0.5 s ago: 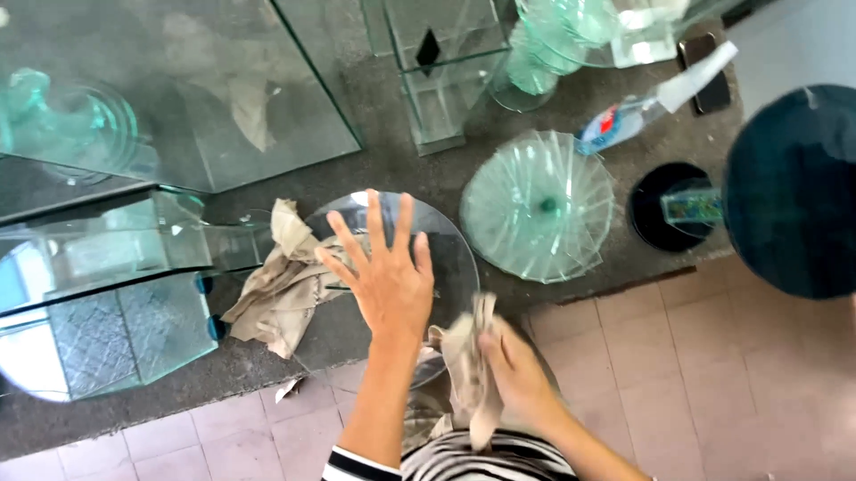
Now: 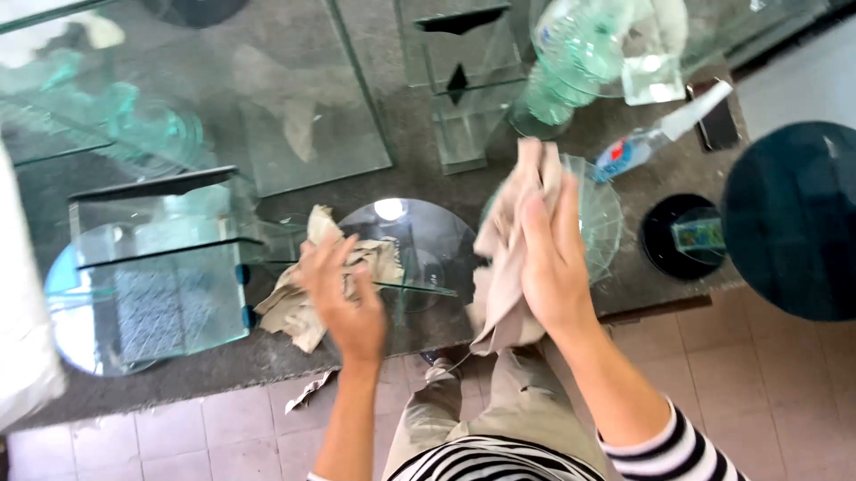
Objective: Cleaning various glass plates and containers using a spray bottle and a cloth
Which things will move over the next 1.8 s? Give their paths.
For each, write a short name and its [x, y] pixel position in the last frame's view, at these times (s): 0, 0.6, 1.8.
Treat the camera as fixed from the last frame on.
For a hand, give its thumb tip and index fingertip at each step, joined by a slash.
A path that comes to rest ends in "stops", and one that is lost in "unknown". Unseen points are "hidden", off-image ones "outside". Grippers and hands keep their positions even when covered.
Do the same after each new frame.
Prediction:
beige cleaning cloth: [515, 247] [391, 301] [387, 272]
left hand: [364, 260]/[357, 238] [311, 308]/[327, 317] [307, 303]/[319, 323]
right hand: [532, 198]/[542, 155] [351, 352]/[317, 317] [332, 297]/[310, 254]

